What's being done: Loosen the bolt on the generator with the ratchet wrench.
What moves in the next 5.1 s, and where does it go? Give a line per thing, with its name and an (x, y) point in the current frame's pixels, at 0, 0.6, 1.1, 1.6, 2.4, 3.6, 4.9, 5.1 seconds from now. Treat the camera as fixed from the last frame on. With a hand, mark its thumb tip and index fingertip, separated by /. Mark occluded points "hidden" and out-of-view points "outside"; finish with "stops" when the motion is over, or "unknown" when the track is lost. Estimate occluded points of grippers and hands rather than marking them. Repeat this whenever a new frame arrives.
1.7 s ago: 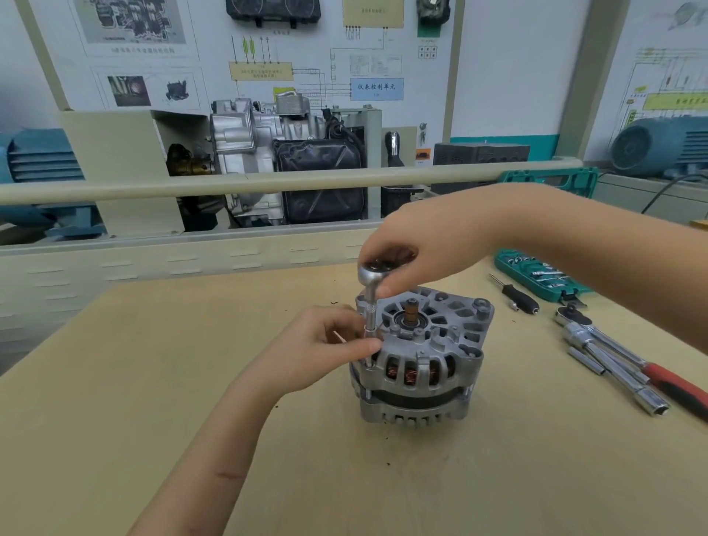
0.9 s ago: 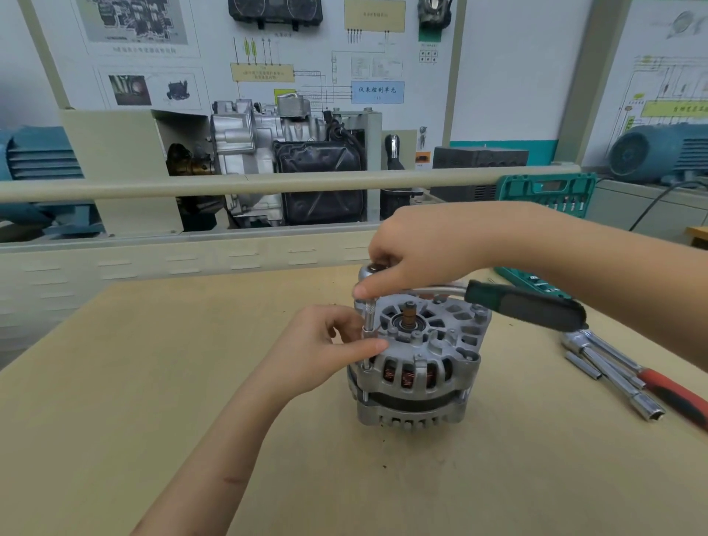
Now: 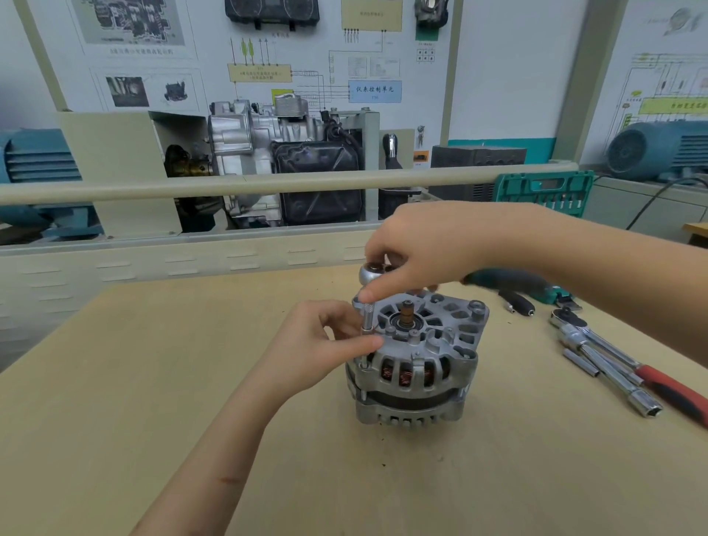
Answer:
ratchet wrench with green and black handle: (470, 277) (455, 291) (463, 285) (462, 281) (461, 282) (459, 264) (476, 328) (477, 331)
long steel bolt: (364, 376) (364, 376) (364, 376) (364, 376) (364, 376) (325, 328) hidden hidden
left hand: (386, 339)/(374, 340) (389, 337)/(370, 347) (385, 336)/(368, 343) (382, 333)/(362, 336) (380, 359)/(380, 344) (339, 293)/(332, 270) (298, 363)/(292, 362) (299, 361)/(293, 362)
right hand: (348, 296)/(388, 276) (343, 290)/(396, 274) (336, 293)/(384, 276) (336, 292)/(384, 273) (338, 290)/(383, 285) (393, 223)/(383, 233) (450, 278)/(441, 307) (450, 282)/(440, 308)

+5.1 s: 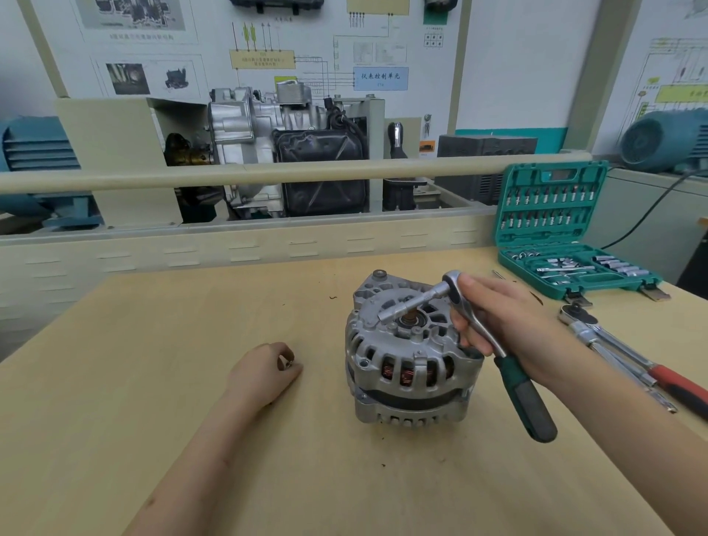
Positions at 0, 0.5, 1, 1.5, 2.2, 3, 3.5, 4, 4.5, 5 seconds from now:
ratchet wrench with green and black handle: (483, 329) (525, 322) (517, 317) (556, 357) (450, 290) (418, 303) (417, 305) (420, 308) (408, 300) (421, 300)
silver generator (alternator): (412, 354) (412, 354) (425, 350) (435, 354) (435, 364) (437, 370) stops
left hand: (298, 356)/(292, 356) (297, 354)/(288, 354) (447, 360)/(415, 286) (433, 392)/(414, 305) (436, 397)/(422, 316) (439, 386)/(436, 309) (442, 383)/(430, 329) (444, 382)/(440, 315) (428, 355)/(442, 356) (431, 356)/(415, 364)
right hand: (456, 277)/(444, 305) (508, 252)/(473, 273) (497, 254)/(474, 276) (519, 297)/(494, 330) (440, 295)/(420, 305) (391, 311)/(413, 305) (376, 297)/(417, 289) (381, 306)/(416, 312) (367, 300)/(391, 276) (403, 315)/(392, 297)

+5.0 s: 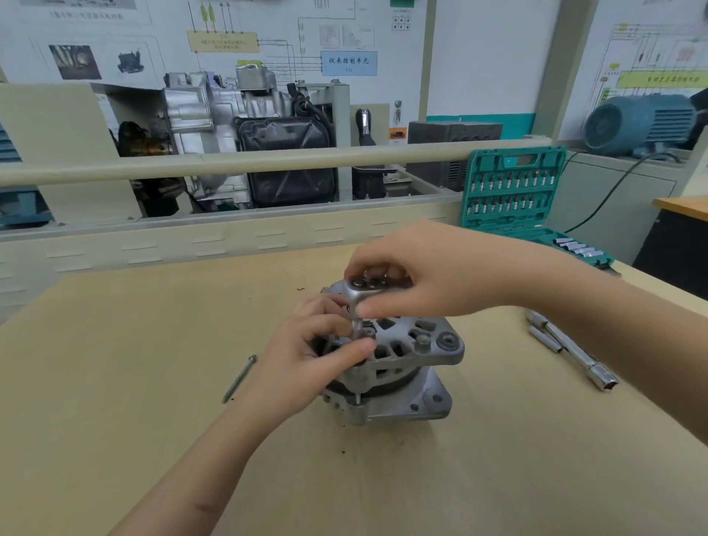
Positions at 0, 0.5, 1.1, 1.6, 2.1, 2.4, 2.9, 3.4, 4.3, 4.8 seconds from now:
ratchet wrench with green and black handle: (365, 288) (368, 284) (360, 285) (464, 286) (359, 286) (452, 297) (449, 302) (365, 284) (340, 290) (340, 296)
left hand: (376, 344)/(364, 352) (371, 357)/(380, 346) (375, 354)/(364, 352) (376, 351)/(362, 353) (378, 353)/(360, 353) (381, 353)/(358, 353) (386, 347)/(354, 352) (396, 374)/(386, 317) (393, 364)/(380, 301) (401, 364)/(385, 321)
right hand: (345, 305)/(339, 287) (348, 302)/(319, 289) (343, 303)/(325, 293) (332, 305)/(363, 288) (343, 309)/(342, 288) (326, 312)/(367, 296) (317, 302)/(381, 287) (342, 297)/(369, 295) (289, 285)/(343, 292) (286, 301)/(335, 312)

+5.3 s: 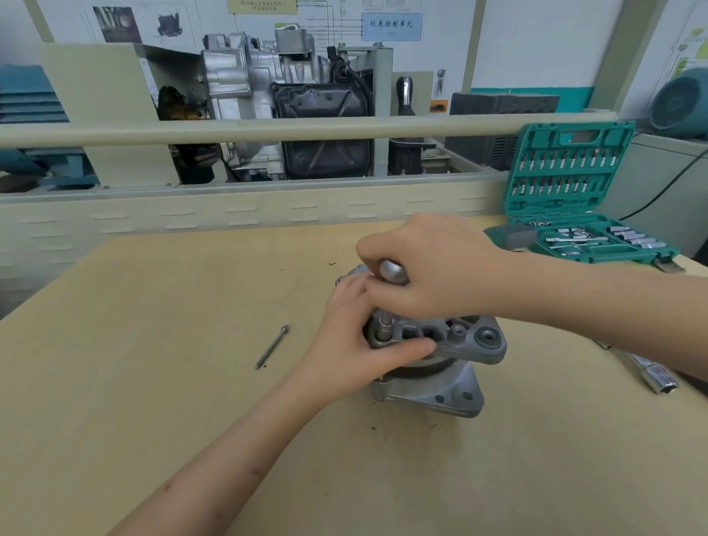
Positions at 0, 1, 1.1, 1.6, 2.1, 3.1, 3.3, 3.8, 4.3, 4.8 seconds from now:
ratchet wrench with green and black handle: (394, 272) (376, 257) (385, 254) (394, 248) (393, 251) (485, 266) (373, 259) (373, 260) (366, 260) (384, 259)
left hand: (440, 341)/(441, 291) (396, 324)/(399, 312) (391, 328)/(406, 313) (392, 331)/(379, 319) (394, 327)/(402, 310) (385, 328)/(382, 324) (385, 326)/(381, 327) (385, 339)/(387, 323) (373, 330)/(383, 319) (409, 356)/(388, 263)
right hand: (361, 274)/(399, 273) (354, 284)/(362, 264) (365, 278)/(360, 265) (379, 275)/(335, 263) (369, 282)/(353, 265) (348, 280)/(387, 263) (339, 268)/(394, 266) (318, 274)/(364, 257) (331, 253)/(373, 271) (351, 275)/(385, 270)

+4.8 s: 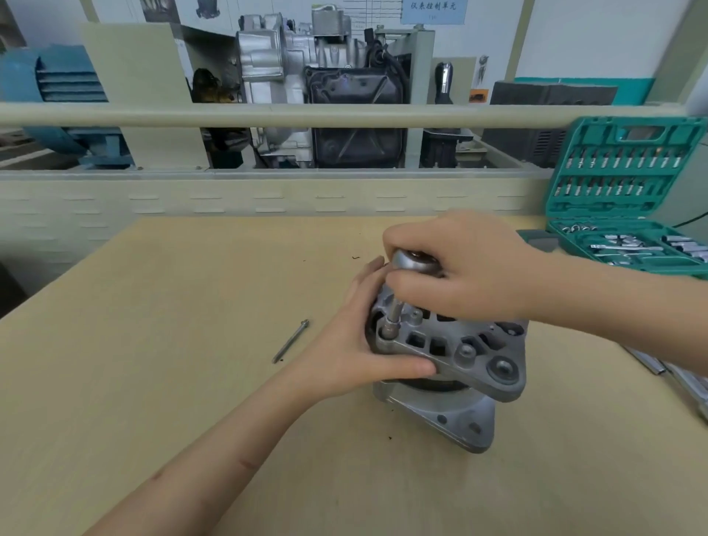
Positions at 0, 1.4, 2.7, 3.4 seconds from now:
ratchet wrench with green and black handle: (418, 262) (532, 306) (412, 256) (401, 255)
left hand: (437, 369)/(420, 265) (399, 320)/(397, 313) (443, 371)/(419, 268) (404, 334)/(409, 311)
right hand: (380, 278)/(417, 274) (367, 271)/(410, 264) (360, 270)/(389, 271) (350, 270)/(388, 258)

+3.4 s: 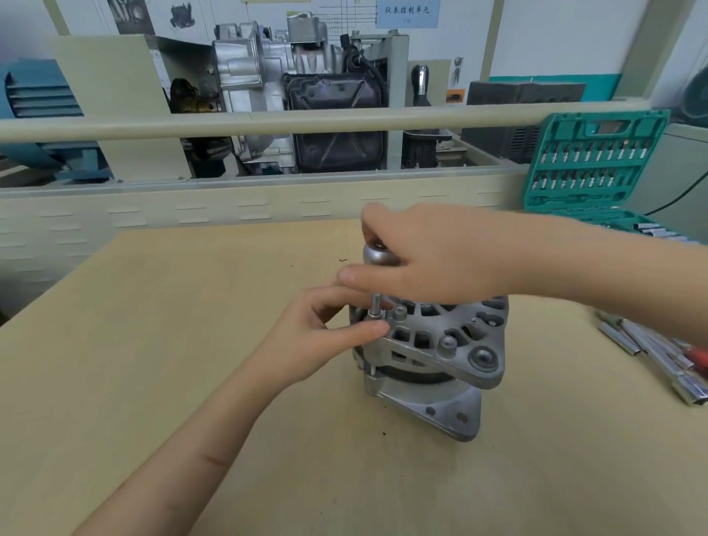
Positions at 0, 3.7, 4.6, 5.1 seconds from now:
ratchet wrench with green and black handle: (382, 255) (379, 254) (476, 243) (444, 251)
left hand: (390, 332)/(394, 309) (402, 342)/(404, 284) (373, 367)/(377, 370) (374, 367)/(372, 377)
right hand: (334, 272)/(370, 259) (366, 270)/(374, 250) (456, 263)/(438, 254) (422, 274)/(416, 259)

